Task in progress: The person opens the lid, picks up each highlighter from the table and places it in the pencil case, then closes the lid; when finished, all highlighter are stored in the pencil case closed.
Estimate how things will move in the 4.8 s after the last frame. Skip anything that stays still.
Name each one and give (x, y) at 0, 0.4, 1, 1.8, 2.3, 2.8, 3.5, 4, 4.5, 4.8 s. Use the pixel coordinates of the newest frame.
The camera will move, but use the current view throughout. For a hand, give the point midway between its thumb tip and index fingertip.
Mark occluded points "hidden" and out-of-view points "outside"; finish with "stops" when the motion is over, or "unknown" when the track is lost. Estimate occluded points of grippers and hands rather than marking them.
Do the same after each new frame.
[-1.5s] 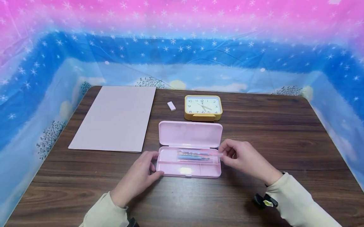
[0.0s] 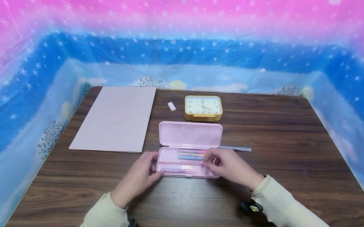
gray-purple highlighter: (235, 149) (235, 149) (235, 149) (235, 149) (235, 149) (237, 148) (240, 146) (219, 148) (199, 150) (190, 157)
right hand: (201, 162) (216, 152) (241, 141) (243, 147) (242, 148) (245, 148) (248, 147) (230, 148) (212, 150) (203, 155)

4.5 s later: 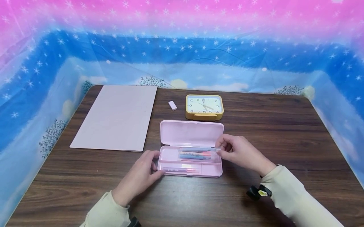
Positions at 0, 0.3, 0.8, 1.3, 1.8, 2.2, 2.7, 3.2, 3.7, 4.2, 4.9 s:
pink pencil case: (191, 150) (191, 150) (191, 150) (191, 150) (191, 150) (191, 150) (191, 150) (192, 150) (195, 155) (194, 160) (195, 160)
gray-purple highlighter: (200, 149) (191, 156) (185, 159) (182, 165) (183, 166) (183, 166) (183, 166) (183, 166) (183, 166) hidden hidden
right hand: (213, 149) (204, 154) (197, 159) (195, 162) (197, 160) (214, 136) (219, 124) (219, 128) (224, 138) (220, 155) (219, 153)

